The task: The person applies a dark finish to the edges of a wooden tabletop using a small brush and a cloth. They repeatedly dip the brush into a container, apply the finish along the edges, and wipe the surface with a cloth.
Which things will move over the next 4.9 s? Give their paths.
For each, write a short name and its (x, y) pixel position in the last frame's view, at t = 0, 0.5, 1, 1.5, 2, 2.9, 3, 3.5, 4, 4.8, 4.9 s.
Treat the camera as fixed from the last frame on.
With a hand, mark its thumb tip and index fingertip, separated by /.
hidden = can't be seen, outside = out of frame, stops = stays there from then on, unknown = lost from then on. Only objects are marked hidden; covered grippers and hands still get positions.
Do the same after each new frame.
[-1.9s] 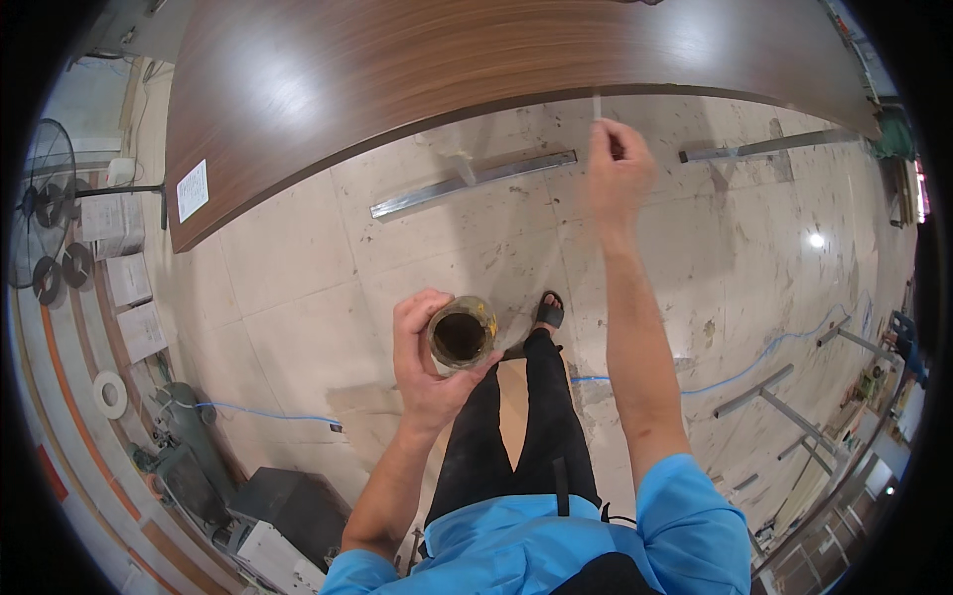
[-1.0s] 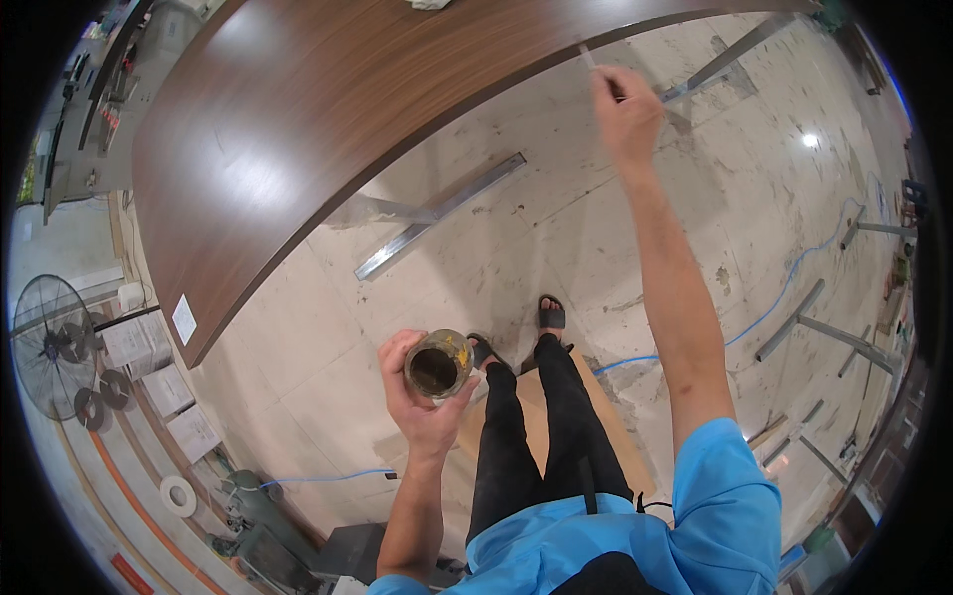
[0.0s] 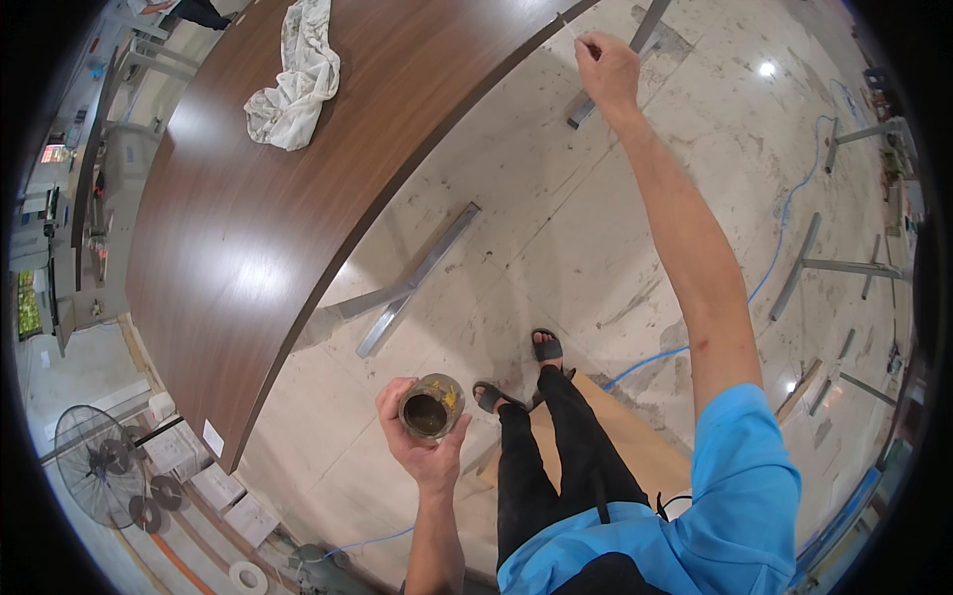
small jar of dark finish: (430, 408) (410, 404) (458, 460) (434, 446) (383, 530) (332, 487) (340, 476) (368, 409) (350, 466) (294, 560) (295, 558)
small thin brush: (570, 30) (571, 2) outside outside hidden hidden hidden hidden outside (146, 366) (159, 348)
stained white cloth: (296, 86) (296, 86) (374, 106) outside (287, 392) (336, 220) (367, 164) (683, 2) (577, 15) (197, 380) (198, 357)
left hand: (473, 415)/(403, 386) (460, 410)/(391, 384) (494, 454)/(432, 433) (477, 455)/(414, 425) (418, 537)/(361, 510) (366, 499)/(315, 465) (378, 488)/(323, 450) (415, 430)/(349, 380) (390, 484)/(332, 437) (320, 576)/(286, 549) (318, 572)/(284, 546)
right hand: (575, 47)/(575, 49) (559, 20)/(561, 21) (378, 131)/(376, 132) outside (292, 436)/(290, 433) (354, 242)/(348, 237) (404, 179)/(395, 176) outside outside (169, 382)/(167, 379) (168, 355)/(166, 353)

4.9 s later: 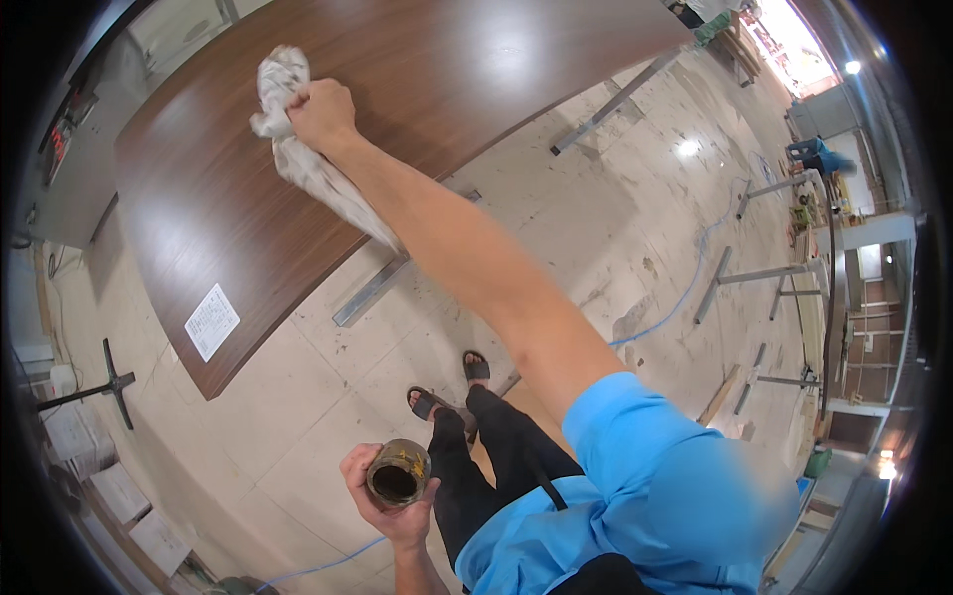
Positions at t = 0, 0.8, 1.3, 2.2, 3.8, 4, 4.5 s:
small jar of dark finish: (398, 475) (450, 333) (459, 334) (424, 368) (390, 427) (386, 431) (382, 438)
small thin brush: (283, 103) (489, 320) (477, 328) (466, 179) (413, 219) (425, 208) (386, 246)
stained white cloth: (305, 152) (350, 161) stops
left hand: (451, 483)/(373, 457) (466, 349)/(430, 321) (476, 345)/(442, 320) (446, 377)/(407, 353) (420, 429)/(372, 410) (417, 436)/(367, 416) (417, 442)/(363, 422)
right hand: (288, 117)/(285, 114) (509, 311)/(502, 304) (501, 326)/(494, 319) (473, 189)/(472, 184) (429, 224)/(426, 219) (426, 225)/(424, 220) (391, 261)/(388, 253)

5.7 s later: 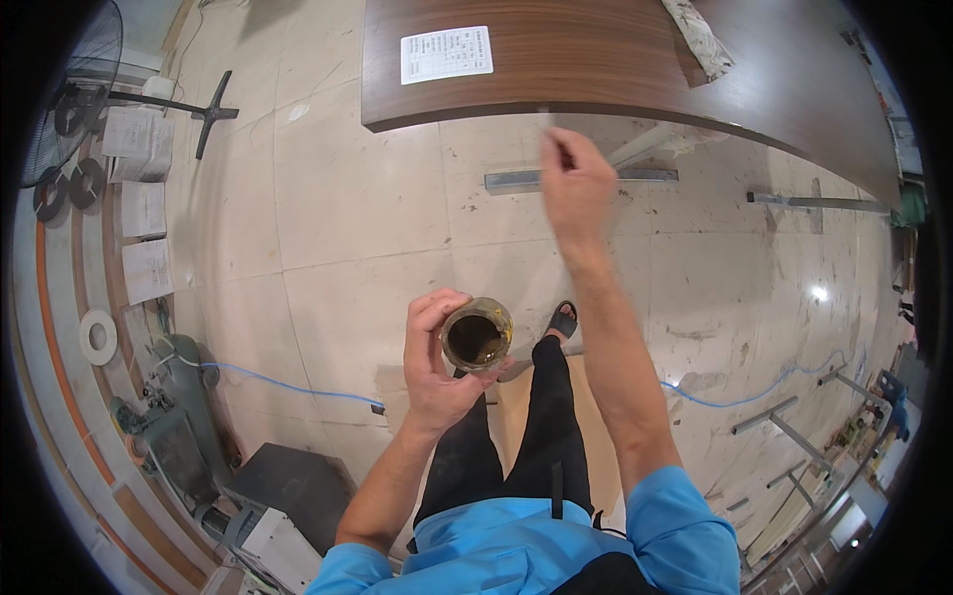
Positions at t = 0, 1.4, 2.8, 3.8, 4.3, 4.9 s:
small jar of dark finish: (475, 335) (420, 338) (632, 308) (644, 307) (629, 308) (606, 310)
small thin brush: (546, 122) (425, 132) (744, 135) (764, 138) (695, 121) (708, 126)
left hand: (513, 363)/(461, 301) (464, 368)/(404, 304) (650, 340)/(628, 269) (667, 346)/(633, 262) (650, 344)/(625, 269) (633, 344)/(597, 271)
right hand: (542, 142)/(544, 134) (446, 150)/(446, 145) (743, 148)/(743, 145) (757, 148)/(754, 146) (711, 136)/(708, 134) (709, 138)/(707, 136)

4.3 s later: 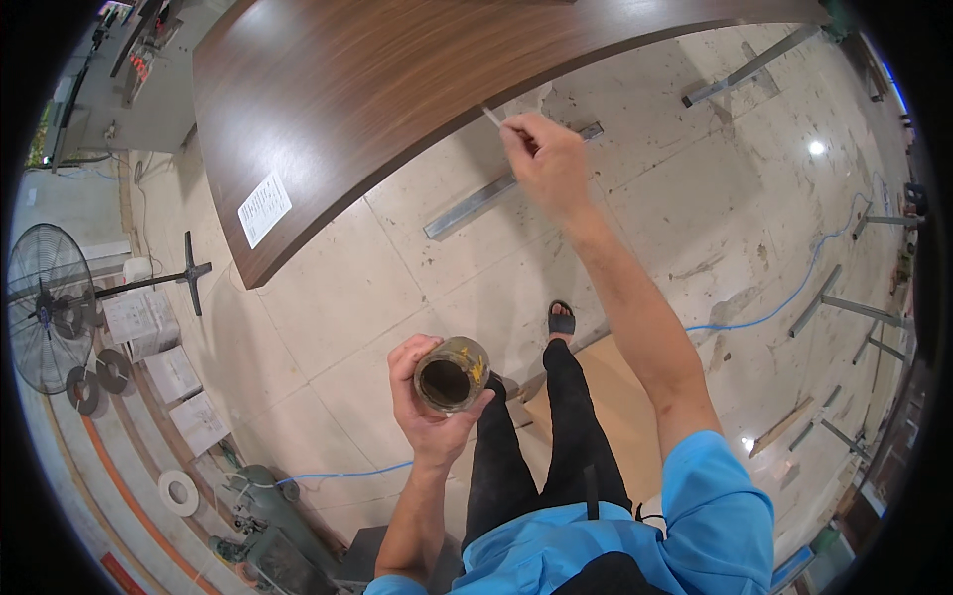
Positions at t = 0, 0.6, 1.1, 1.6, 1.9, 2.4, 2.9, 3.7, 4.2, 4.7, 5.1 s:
small jar of dark finish: (451, 375) (437, 381) (426, 387) (439, 385) (437, 379) (451, 372) (449, 366) (425, 379) (383, 406) (332, 427) (318, 419)
small thin brush: (494, 119) (515, 112) (452, 144) (496, 121) (466, 136) (569, 80) (584, 73) (452, 148) (338, 238) (284, 296) (268, 316)
left hand: (500, 393)/(430, 345) (484, 397)/(415, 353) (474, 402)/(406, 359) (484, 397)/(417, 357) (480, 393)/(418, 352) (497, 390)/(425, 341) (495, 383)/(427, 338) (467, 394)/(405, 354) (427, 419)/(362, 385) (366, 437)/(310, 410) (345, 423)/(298, 404)
right hand: (520, 122)/(521, 119) (521, 124)/(522, 121) (479, 151)/(480, 149) (502, 134)/(503, 134) (493, 137)/(494, 140) (577, 90)/(578, 95) (568, 97)/(568, 98) (459, 154)/(463, 154) (361, 236)/(366, 231) (298, 292)/(300, 288) (278, 319)/(281, 315)

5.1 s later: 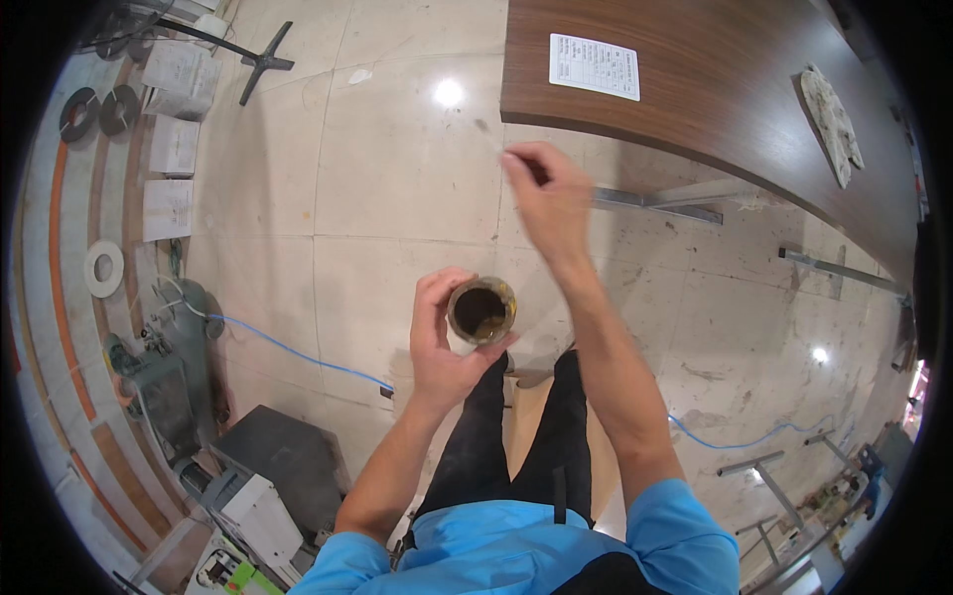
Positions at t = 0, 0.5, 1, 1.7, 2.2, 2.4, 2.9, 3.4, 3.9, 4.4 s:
small jar of dark finish: (482, 311) (597, 269) (666, 268) (693, 293) (688, 292) (686, 291) (685, 290) (680, 292) (693, 298) (694, 305)
small thin brush: (493, 141) (625, 279) (689, 279) (790, 209) (790, 207) (795, 210) (789, 207) (776, 197) (806, 213) (809, 210)
left hand: (519, 335)/(470, 275) (604, 292)/(594, 241) (665, 294)/(668, 242) (692, 317)/(699, 268) unknown
right hand: (511, 157)/(512, 156) (643, 287)/(645, 281) (706, 296)/(702, 292) (789, 224)/(791, 221) (789, 223)/(791, 221) (791, 225)/(792, 222) (791, 223)/(791, 222) (783, 215)/(783, 212) (796, 218)/(797, 216) (800, 219)/(801, 215)

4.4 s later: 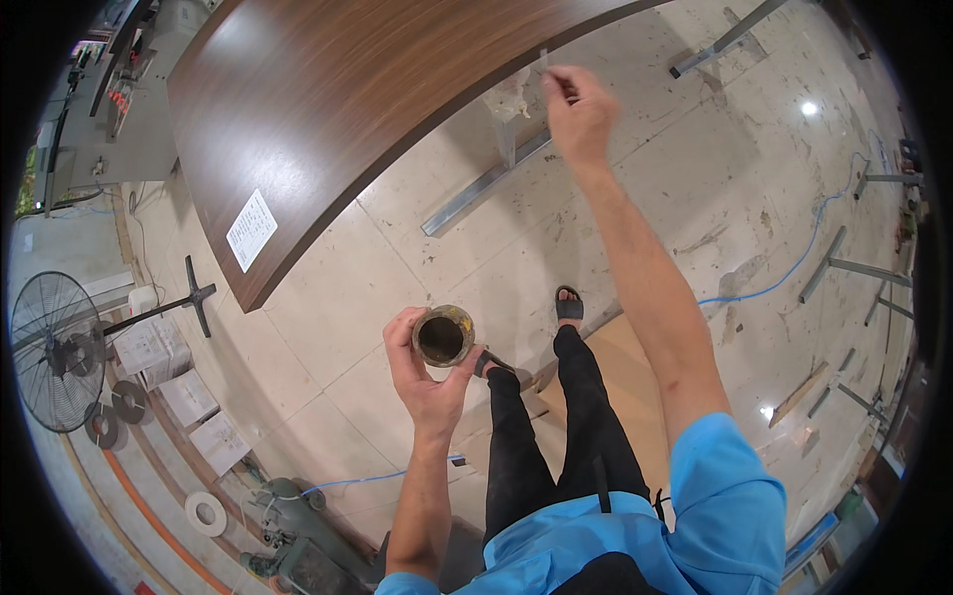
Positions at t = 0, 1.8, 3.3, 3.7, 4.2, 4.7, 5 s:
small jar of dark finish: (442, 336) (416, 356) (456, 293) (464, 283) (464, 320) (466, 331) (461, 338)
small thin brush: (545, 62) (462, 157) (471, 294) (490, 274) (539, 84) (525, 92) (475, 124)
left hand: (482, 348)/(425, 313) (446, 362)/(395, 339) (485, 305)/(433, 278) (491, 295)/(440, 265) (491, 332)/(442, 303) (491, 344)/(444, 313) (488, 350)/(441, 321)
right hand: (545, 85)/(545, 78) (473, 175)/(469, 170) (522, 295)/(507, 297) (518, 279)/(515, 273) (551, 102)/(552, 98) (525, 111)/(524, 104) (498, 127)/(498, 120)

